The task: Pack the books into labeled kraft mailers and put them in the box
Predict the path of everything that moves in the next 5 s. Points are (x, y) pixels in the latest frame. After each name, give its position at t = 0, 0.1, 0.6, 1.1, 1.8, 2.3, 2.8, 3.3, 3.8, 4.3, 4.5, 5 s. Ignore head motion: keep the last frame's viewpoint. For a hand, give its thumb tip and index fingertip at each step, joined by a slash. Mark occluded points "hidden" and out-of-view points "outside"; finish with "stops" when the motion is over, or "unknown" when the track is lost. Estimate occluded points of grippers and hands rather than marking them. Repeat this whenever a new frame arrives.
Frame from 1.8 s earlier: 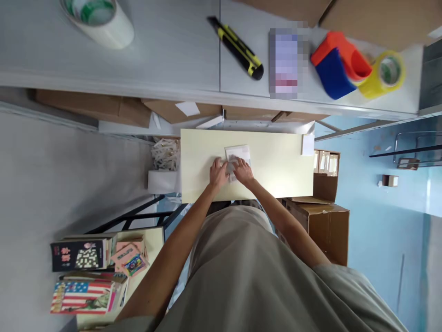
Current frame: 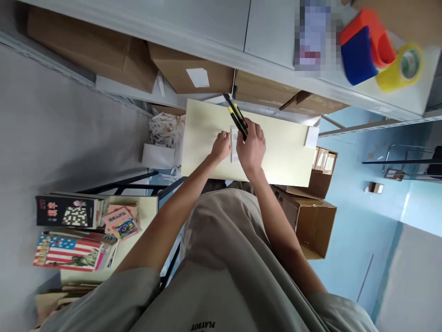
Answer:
yellow and black utility knife: (237, 117) (242, 129) (238, 143) (232, 139) (231, 140) (231, 141) (231, 145) (231, 148) (231, 153) (231, 157) (231, 159) (231, 165)
right hand: (240, 133)/(241, 116) (245, 141)/(246, 127) (234, 148)/(239, 137) (230, 143)/(233, 134) (229, 143)/(234, 134) (229, 145)/(234, 133) (230, 148)/(233, 139) (231, 152)/(233, 142) (231, 157)/(234, 147) (231, 163)/(233, 151) (231, 164)/(233, 153) (230, 171)/(233, 160)

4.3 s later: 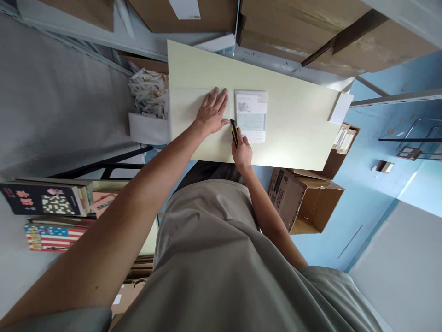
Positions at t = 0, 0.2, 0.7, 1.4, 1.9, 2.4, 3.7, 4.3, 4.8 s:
white book in clear plastic sleeve: (251, 116) (251, 116) (251, 116) (251, 116) (251, 116) (251, 116) (272, 126) (360, 128) (360, 123)
yellow and black utility knife: (234, 134) (234, 136) (233, 144) (236, 158) outside outside stops
left hand: (236, 123)/(231, 95) (234, 122)/(231, 94) (237, 123)/(233, 94) (237, 123)/(231, 95) outside (227, 110)/(233, 103) (241, 137)/(234, 117) (354, 109)/(329, 124) (364, 124)/(334, 129)
right hand: (234, 141)/(237, 126) (234, 143)/(237, 129) (233, 152)/(237, 137) (236, 165)/(238, 152) outside (279, 37)/(274, 24) (280, 131)/(283, 130) (392, 147)/(376, 140) (381, 138)/(363, 131)

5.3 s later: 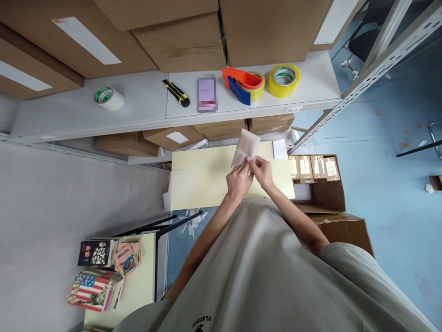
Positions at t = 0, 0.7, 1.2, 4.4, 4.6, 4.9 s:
white book in clear plastic sleeve: (245, 150) (250, 160) (242, 160) (184, 167) stops
left hand: (253, 170)/(253, 162) (235, 159)/(232, 159) (245, 170)/(243, 166) (127, 316)/(128, 311) unknown
right hand: (247, 156)/(247, 163) (263, 156)/(269, 166) (248, 164)/(244, 165) (154, 255)/(156, 253) (139, 280)/(142, 278) (125, 316)/(127, 316)

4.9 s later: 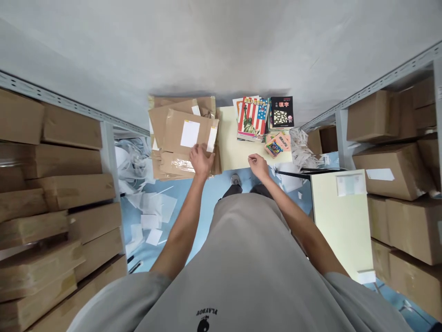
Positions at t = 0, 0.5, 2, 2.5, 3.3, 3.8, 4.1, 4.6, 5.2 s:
kraft mailer box with white label: (190, 135) (186, 134) (238, 128) (366, 203) (391, 251) (386, 246) (391, 252) stops
left hand: (212, 154)/(203, 144) (198, 152)/(199, 146) (221, 143)/(224, 136) (323, 187)/(328, 186) (371, 218)/(371, 221) (371, 215)/(354, 207) (371, 222)/(359, 216) (369, 228)/(358, 217) (362, 225)/(354, 218)
right hand: (249, 159)/(246, 159) (235, 150)/(231, 151) (238, 161)/(236, 158) (330, 216)/(324, 210) (374, 250)/(370, 256) (382, 258)/(369, 255) (385, 266)/(370, 258) (383, 265)/(365, 254) (386, 270)/(369, 258)

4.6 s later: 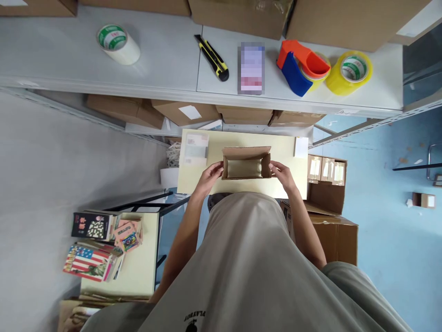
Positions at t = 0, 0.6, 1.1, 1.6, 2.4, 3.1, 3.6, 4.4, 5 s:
left hand: (224, 170)/(223, 164) (223, 173)/(222, 171) (229, 172)/(222, 165) (229, 174)/(226, 159) (230, 170)/(226, 164) (226, 169)/(225, 167) (226, 169)/(224, 167) (229, 164)/(227, 164) (237, 167)/(225, 165)

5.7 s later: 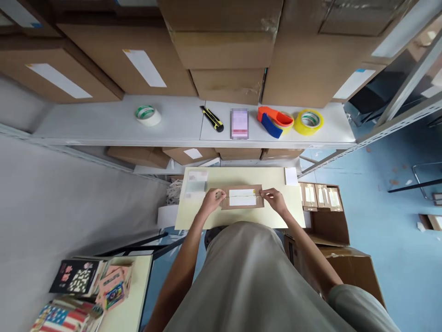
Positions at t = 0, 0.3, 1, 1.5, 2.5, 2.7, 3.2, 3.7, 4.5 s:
orange and blue tape dispenser: (275, 122) (273, 123) (258, 163) (250, 189) (243, 207) (238, 205) (249, 190) (238, 193) (233, 192)
left hand: (228, 192)/(224, 195) (250, 151)/(251, 147) (247, 183)/(245, 179) (245, 203)/(242, 197) (233, 202)/(232, 203) (226, 200)/(227, 202) (217, 195)/(216, 202) (224, 194)/(224, 199) (238, 203)/(234, 192)
right hand: (258, 192)/(260, 195) (267, 133)/(276, 122) (251, 176)/(256, 168) (246, 201)/(248, 194) (239, 214)/(256, 210) (232, 210)/(252, 207) (237, 197)/(263, 195) (226, 198)/(252, 198) (225, 199)/(244, 191)

